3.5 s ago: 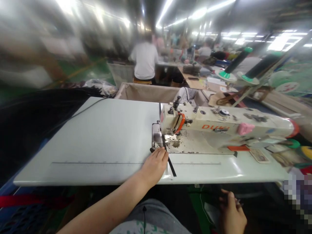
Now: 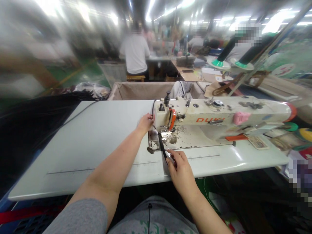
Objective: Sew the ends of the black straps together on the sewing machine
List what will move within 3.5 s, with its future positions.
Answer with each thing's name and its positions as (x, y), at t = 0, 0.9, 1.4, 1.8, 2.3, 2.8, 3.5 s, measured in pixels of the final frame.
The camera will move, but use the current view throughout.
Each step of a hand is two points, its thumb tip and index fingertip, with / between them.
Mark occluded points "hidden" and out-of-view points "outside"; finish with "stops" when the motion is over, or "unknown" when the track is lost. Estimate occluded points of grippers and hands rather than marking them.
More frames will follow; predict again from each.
black strap: hidden (122, 121) (116, 125) (116, 126) (43, 128) (44, 142) hidden
black strap: (165, 154) (161, 142) (161, 146) (161, 142) (160, 138) (160, 139) (160, 141)
thread snips: (172, 159) (145, 148) (143, 147) (164, 162) stops
right hand: (169, 158)/(167, 151) (144, 143)/(141, 152) (140, 148)/(142, 153) (168, 161)/(164, 148) (165, 160)/(164, 150) stops

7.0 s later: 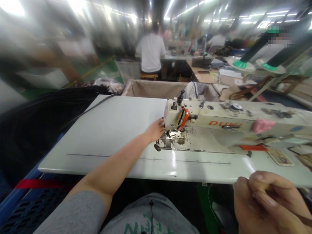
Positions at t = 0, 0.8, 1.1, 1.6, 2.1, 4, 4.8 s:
black strap: (165, 124) (154, 111) (149, 113) (148, 118) (152, 121) (163, 163) (163, 161)
thread snips: (300, 218) (246, 191) (245, 190) (238, 187) (239, 187) outside outside
left hand: (164, 129)/(169, 128) (163, 133)/(163, 132) (162, 134)/(162, 134) (163, 143)/(165, 139) (167, 148)/(168, 141) (165, 153)/(166, 148) (165, 153)/(166, 147)
right hand: (256, 186)/(255, 180) (221, 176)/(222, 171) (219, 176)/(218, 172) (215, 174)/(214, 171) (217, 176)/(216, 172) outside (253, 224)/(247, 229)

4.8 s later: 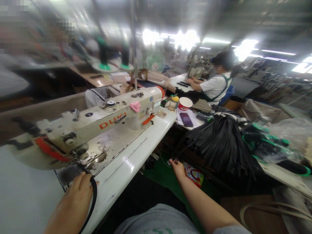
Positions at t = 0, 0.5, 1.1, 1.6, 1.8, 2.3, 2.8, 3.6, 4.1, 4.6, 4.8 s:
black strap: (95, 194) (97, 196) (103, 193) (110, 194) (106, 188) (78, 165) (57, 154) (43, 141) (46, 137) (51, 139) (53, 140)
black strap: (184, 151) (187, 147) (186, 144) (180, 146) (175, 146) (158, 139) (139, 158) (126, 165) (112, 177) (96, 183) (96, 180)
thread snips: (175, 161) (184, 152) (177, 152) (170, 154) (175, 149) (158, 156) (146, 169) (138, 172) (124, 180) (109, 186) (108, 183)
left hand: (89, 185)/(91, 176) (91, 182)/(91, 174) (91, 182)/(94, 172) (86, 185)/(94, 172) (88, 184)/(95, 172) (89, 182)/(95, 171) (92, 180)/(95, 172) (75, 181)/(86, 167) (69, 164)/(72, 156) unknown
right hand: (173, 155)/(174, 160) (178, 147)/(177, 151) (172, 149)/(173, 151) (165, 152)/(166, 152) (166, 148)/(167, 149) (147, 158)/(151, 155) (135, 176)/(137, 164) (127, 175)/(127, 169) (113, 182)/(112, 173) (101, 188)/(95, 181) (99, 186)/(96, 178)

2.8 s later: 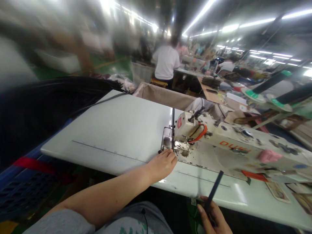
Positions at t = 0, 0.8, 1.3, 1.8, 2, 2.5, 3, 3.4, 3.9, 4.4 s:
black strap: (173, 129) (175, 117) (175, 115) (174, 118) (174, 119) (173, 120) (174, 116) (162, 117) (151, 121) (143, 123)
black strap: (211, 197) (197, 185) (185, 179) (174, 168) (174, 165) (173, 163) (175, 160) (177, 153) (175, 150) (175, 151)
thread snips: (211, 216) (204, 208) (192, 196) (179, 181) (178, 178) (177, 174) (180, 172) (176, 168) (160, 155) (158, 149)
left hand: (172, 162)/(175, 159) (165, 150)/(173, 149) (168, 138)/(171, 135) unknown
right hand: (198, 206)/(200, 195) (196, 195)/(192, 187) (186, 186)/(184, 175) (176, 176)/(173, 165) (175, 173)/(173, 163) (174, 170)/(173, 161) (178, 169)/(178, 160) (174, 167)/(171, 164) (160, 149)/(154, 155) (156, 149)/(156, 154)

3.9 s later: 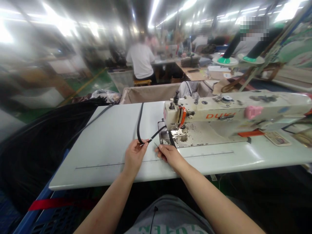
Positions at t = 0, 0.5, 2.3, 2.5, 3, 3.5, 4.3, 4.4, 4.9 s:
black strap: (139, 122) (132, 127) (70, 141) hidden hidden hidden hidden hidden hidden
black strap: (172, 140) (171, 140) (171, 139) (170, 137) (173, 143) (174, 148) (168, 131) (167, 129) (164, 113)
thread snips: (159, 150) (156, 144) (177, 159) (177, 160) (177, 163) (183, 161) (188, 159) stops
left hand: (148, 143)/(145, 142) (141, 151)/(140, 150) (32, 205)/(30, 206) (23, 196)/(23, 194) (146, 151)/(151, 146) (171, 153)/(173, 146) unknown
right hand: (157, 144)/(155, 151) (153, 145)/(156, 150) (176, 159)/(175, 149) (176, 158)/(174, 148) (178, 160)/(176, 149) (180, 158)/(177, 151) (180, 157)/(180, 156) stops

